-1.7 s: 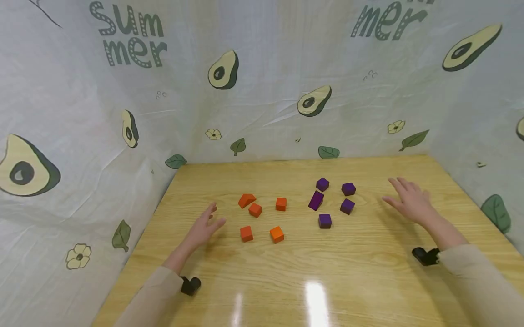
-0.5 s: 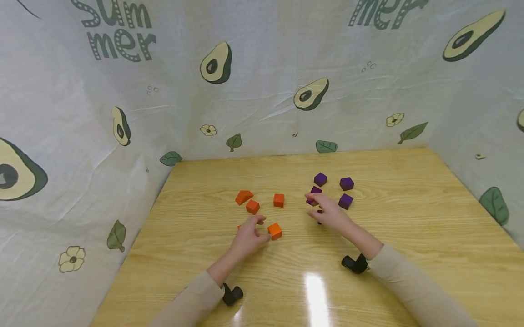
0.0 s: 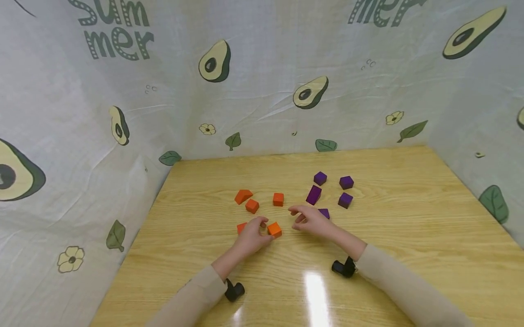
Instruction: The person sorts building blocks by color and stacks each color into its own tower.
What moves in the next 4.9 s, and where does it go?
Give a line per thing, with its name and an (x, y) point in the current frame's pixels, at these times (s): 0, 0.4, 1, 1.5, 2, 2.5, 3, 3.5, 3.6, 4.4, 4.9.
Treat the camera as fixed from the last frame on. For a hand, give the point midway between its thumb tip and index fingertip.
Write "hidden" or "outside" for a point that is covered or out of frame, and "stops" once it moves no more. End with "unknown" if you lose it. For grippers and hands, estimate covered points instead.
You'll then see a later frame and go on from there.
orange cube: (275, 230) (275, 230) (274, 229) (277, 227) (282, 222) stops
left hand: (273, 232) (273, 232) (275, 234) (277, 229) (283, 223) (285, 222) (285, 221) (260, 215) (254, 219) (247, 232) (253, 227)
right hand: (293, 219) (283, 226) (278, 230) (281, 229) (287, 224) stops

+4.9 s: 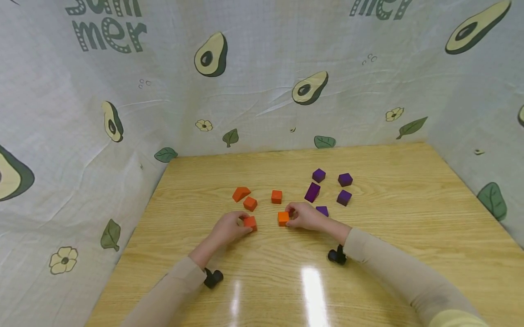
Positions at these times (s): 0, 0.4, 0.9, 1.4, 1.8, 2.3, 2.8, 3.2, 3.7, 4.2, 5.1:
orange cube: (250, 223) (261, 220) (268, 220) (273, 219) stops
left hand: (252, 226) (264, 222) (270, 221) (275, 222) (276, 221) (276, 220) (276, 220) (276, 220) (266, 206) (252, 203) (253, 202)

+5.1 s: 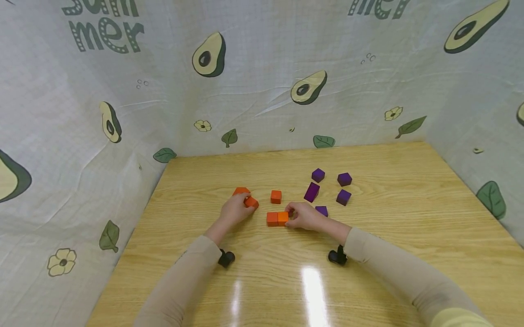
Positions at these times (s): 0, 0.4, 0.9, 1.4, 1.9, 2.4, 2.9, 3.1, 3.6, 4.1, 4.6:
orange cube: (252, 203) (257, 205) (264, 207) (270, 213) stops
left hand: (253, 203) (258, 205) (265, 209) (272, 214) (273, 215) (274, 215) (272, 222) stops

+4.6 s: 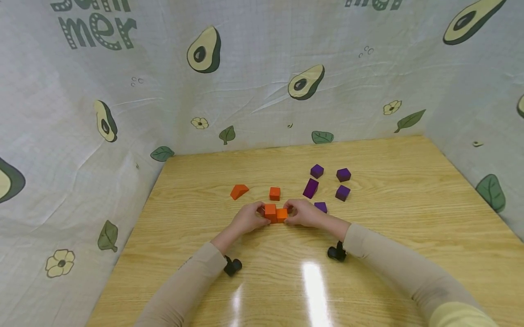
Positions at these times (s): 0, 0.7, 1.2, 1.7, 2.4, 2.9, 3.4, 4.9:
orange cube: (274, 193) (274, 193) (274, 193) (275, 194) (278, 193) (282, 200) (282, 207) (281, 210)
right hand: (285, 220) (288, 204) (278, 194) (277, 195) (280, 195) (284, 201) (285, 209) (284, 213)

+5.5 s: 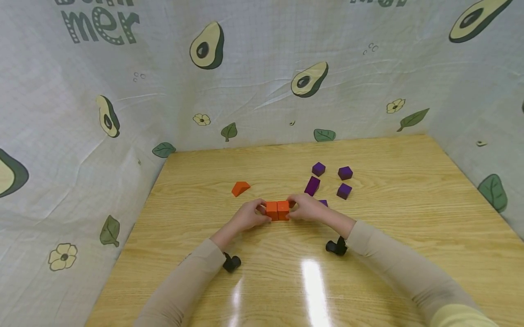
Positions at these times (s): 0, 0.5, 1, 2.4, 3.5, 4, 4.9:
orange triangular block: (240, 188) (240, 188) (240, 188) (241, 185) (256, 181) (270, 187) (278, 202)
left hand: (272, 215) (272, 216) (271, 216) (241, 187) (256, 182) (270, 189) (279, 204)

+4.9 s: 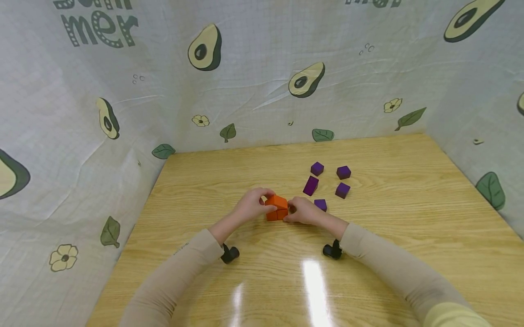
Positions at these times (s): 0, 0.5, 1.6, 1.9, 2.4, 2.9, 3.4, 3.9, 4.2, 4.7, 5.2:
left hand: (278, 203) (278, 204) (277, 197) (271, 191) (280, 187) (314, 206) (320, 207) (321, 206) (321, 207) (322, 212) (321, 213)
right hand: (286, 218) (286, 218) (286, 217) (294, 206) (320, 191) (342, 189) (346, 190) (329, 205) (325, 208) (325, 212) (325, 214)

